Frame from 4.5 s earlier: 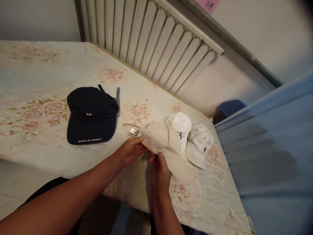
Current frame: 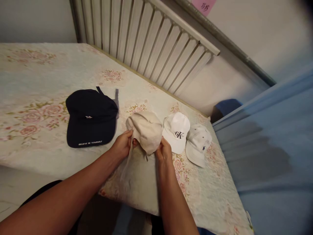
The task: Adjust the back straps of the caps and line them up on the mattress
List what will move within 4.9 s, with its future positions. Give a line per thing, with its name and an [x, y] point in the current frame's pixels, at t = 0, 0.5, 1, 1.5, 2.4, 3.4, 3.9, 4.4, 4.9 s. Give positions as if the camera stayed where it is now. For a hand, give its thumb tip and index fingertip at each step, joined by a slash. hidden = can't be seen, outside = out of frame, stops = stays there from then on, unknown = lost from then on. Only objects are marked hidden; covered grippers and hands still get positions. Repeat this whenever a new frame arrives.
beige baseball cap: [146, 131] [151, 129] [153, 128] [154, 127] [153, 127] [151, 125] [151, 126] stops
left hand: [135, 131]/[134, 129] [143, 135]/[140, 135] [161, 159]/[159, 159] [160, 158]/[159, 153] [159, 148]/[156, 147] [157, 146]/[154, 145] [157, 147]/[154, 146] [158, 147]/[158, 147] [161, 149]/[154, 150]
right hand: [159, 135]/[158, 134] [162, 151]/[162, 151] [170, 150]/[166, 152] [169, 151]/[166, 152] [167, 151]/[166, 150] [160, 151]/[163, 150] [167, 149]/[164, 153] [171, 149]/[168, 154] [172, 147]/[169, 152]

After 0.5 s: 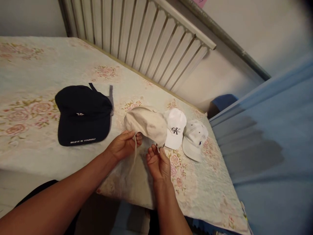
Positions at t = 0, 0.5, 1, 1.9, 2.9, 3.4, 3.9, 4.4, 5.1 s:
left hand: [138, 131]/[135, 131] [156, 154]/[154, 155] [155, 154]/[154, 149] [154, 144]/[151, 143] [152, 142]/[149, 141] [152, 142]/[149, 142] [153, 143]/[153, 143] [155, 145]/[149, 146] [155, 144]/[148, 146]
right hand: [157, 147]/[157, 148] [165, 145]/[161, 148] [164, 147]/[161, 148] [162, 147]/[161, 146] [155, 147]/[159, 146] [162, 145]/[159, 149] [166, 145]/[163, 149] [167, 143]/[165, 148] [167, 142]/[167, 147]

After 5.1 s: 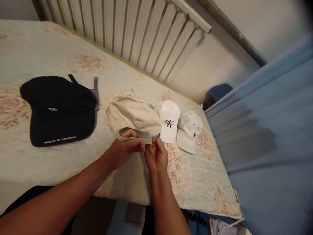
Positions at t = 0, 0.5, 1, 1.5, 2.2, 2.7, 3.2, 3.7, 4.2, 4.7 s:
left hand: [142, 140]/[135, 142] [141, 139]/[134, 141] [146, 143]/[141, 143] [146, 142]/[141, 144] [145, 141]/[143, 143] [145, 141]/[141, 143] [144, 141]/[142, 144] [144, 141]/[141, 145] [145, 142]/[141, 147] [145, 143]/[141, 148]
right hand: [157, 136]/[157, 142] [156, 137]/[156, 138] [155, 137]/[153, 137] [154, 137]/[152, 142] [153, 137]/[151, 140] [152, 139]/[151, 137] [148, 141]/[149, 135] [147, 140]/[147, 137] [145, 142]/[147, 136] [144, 142]/[146, 136]

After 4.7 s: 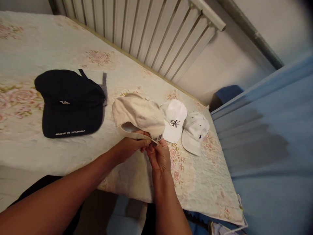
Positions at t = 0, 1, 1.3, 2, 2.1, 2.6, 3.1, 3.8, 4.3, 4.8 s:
left hand: [152, 141]/[148, 146] [149, 145]/[145, 148] [148, 145]/[147, 151] [151, 147]/[149, 150] [151, 147]/[148, 147] [143, 154]/[141, 153] [146, 147]/[150, 143] [150, 142]/[149, 150] [149, 143]/[147, 149] [147, 142]/[145, 146]
right hand: [151, 140]/[153, 134] [151, 144]/[151, 141] [151, 143]/[152, 142] [150, 143]/[151, 141] [151, 143]/[152, 140] [154, 141]/[155, 137] [154, 140]/[154, 135] [153, 143]/[153, 141] stops

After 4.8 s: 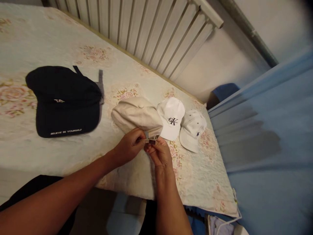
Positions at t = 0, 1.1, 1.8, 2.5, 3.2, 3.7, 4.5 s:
beige baseball cap: [137, 117] [135, 117] [140, 116] [138, 114] [135, 111] [133, 114] [134, 117]
left hand: [145, 140]/[143, 144] [144, 141]/[144, 141] [149, 159]/[148, 160] [142, 133]/[146, 127] [139, 127]/[134, 129] [135, 123]/[128, 132] [126, 121]/[138, 126]
right hand: [151, 141]/[151, 140] [146, 142]/[148, 140] [155, 141]/[158, 141] [152, 138]/[154, 139] [158, 136]/[157, 143] [147, 146]/[151, 146] [142, 147]/[143, 147]

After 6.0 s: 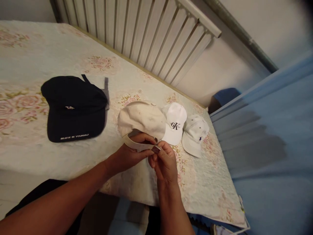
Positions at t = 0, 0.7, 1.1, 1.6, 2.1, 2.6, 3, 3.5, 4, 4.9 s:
left hand: [156, 152]/[156, 145] [156, 153]/[157, 150] [155, 149]/[155, 147] [153, 147]/[152, 141] [146, 139]/[148, 135] [133, 128]/[139, 128] [137, 132]/[142, 132] [141, 133]/[147, 136] [151, 144]/[148, 143] [149, 140]/[149, 143]
right hand: [156, 146]/[157, 151] [157, 147]/[158, 152] [164, 146]/[163, 151] [167, 144]/[165, 150] [160, 141]/[161, 137] [154, 149]/[158, 133] [156, 145]/[157, 137] [159, 144]/[159, 137] [157, 143]/[156, 137] [151, 146]/[153, 142]

